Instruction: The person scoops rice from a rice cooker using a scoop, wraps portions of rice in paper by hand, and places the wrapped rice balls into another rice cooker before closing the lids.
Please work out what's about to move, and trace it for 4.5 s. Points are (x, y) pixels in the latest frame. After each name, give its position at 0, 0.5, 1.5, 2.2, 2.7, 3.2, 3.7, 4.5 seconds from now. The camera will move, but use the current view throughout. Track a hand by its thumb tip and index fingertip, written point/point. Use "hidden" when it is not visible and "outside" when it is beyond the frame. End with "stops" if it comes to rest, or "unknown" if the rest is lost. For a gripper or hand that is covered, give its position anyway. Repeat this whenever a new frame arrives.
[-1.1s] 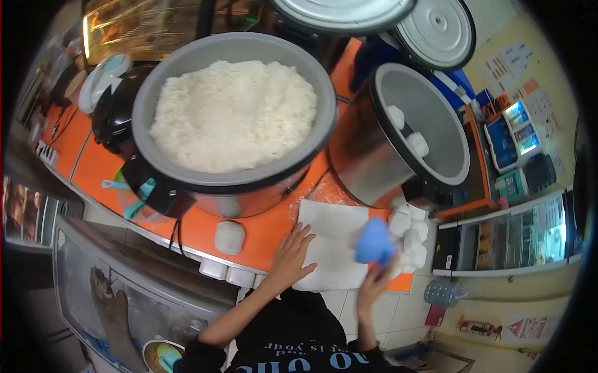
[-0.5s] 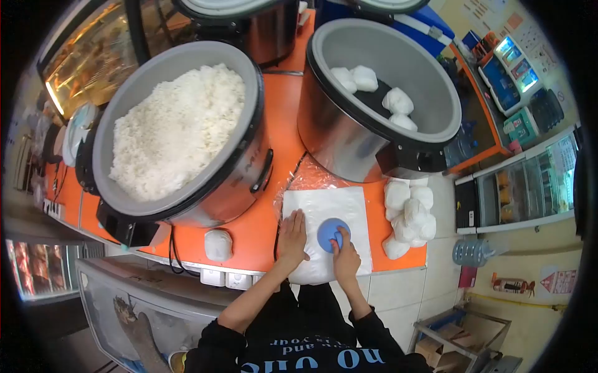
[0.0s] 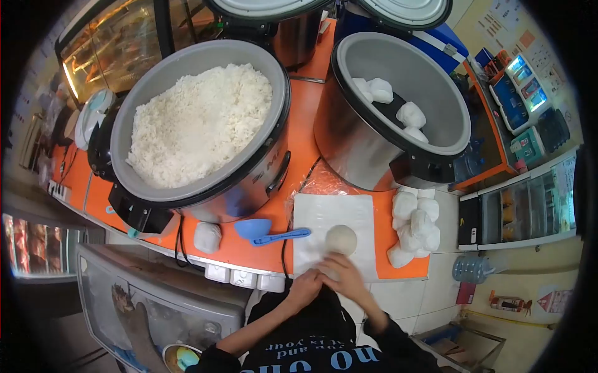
white wrapping paper sheet: (335, 236) (335, 236) (334, 241) (334, 240) (334, 245) (335, 233) (336, 236) (355, 247)
left hand: (320, 282)/(324, 276) (326, 270)/(329, 269) (350, 285)/(348, 277) (307, 248)/(303, 240) (313, 270)/(308, 273) (319, 242)/(307, 232) (324, 241)/(317, 238) (359, 258)/(345, 243)
right hand: (323, 278)/(319, 262) (378, 273)/(374, 271) (369, 279)/(373, 274) (373, 245)/(374, 244) (368, 247)/(366, 243) (354, 218)/(350, 205) (361, 217)/(353, 201) (378, 256)/(374, 253)

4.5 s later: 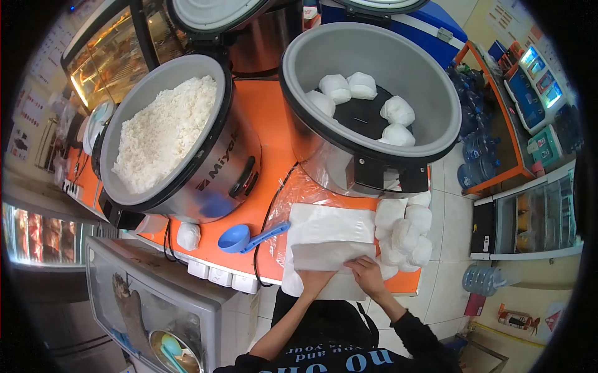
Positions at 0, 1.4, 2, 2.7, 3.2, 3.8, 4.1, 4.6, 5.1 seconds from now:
white wrapping paper sheet: (333, 256) (332, 247) (324, 274) hidden hidden hidden hidden hidden hidden
round portion of rice: hidden (335, 249) (325, 284) hidden hidden hidden hidden hidden hidden
Miyako rice cooker lid: (219, 13) (219, 13) (219, 13) (219, 13) (219, 13) (219, 13) outside outside (122, 41)
black-rimmed rice cooker lid: (383, 5) (383, 5) (383, 5) outside outside outside outside outside outside
left hand: (335, 267)/(319, 251) (318, 248)/(317, 240) (316, 275)/(318, 270) (224, 135)/(219, 130) (193, 159)/(180, 155) (134, 136)/(110, 125) outside outside (183, 33)/outside
right hand: (353, 268)/(348, 264) (342, 252)/(352, 235) (332, 264)/(330, 260) outside unknown

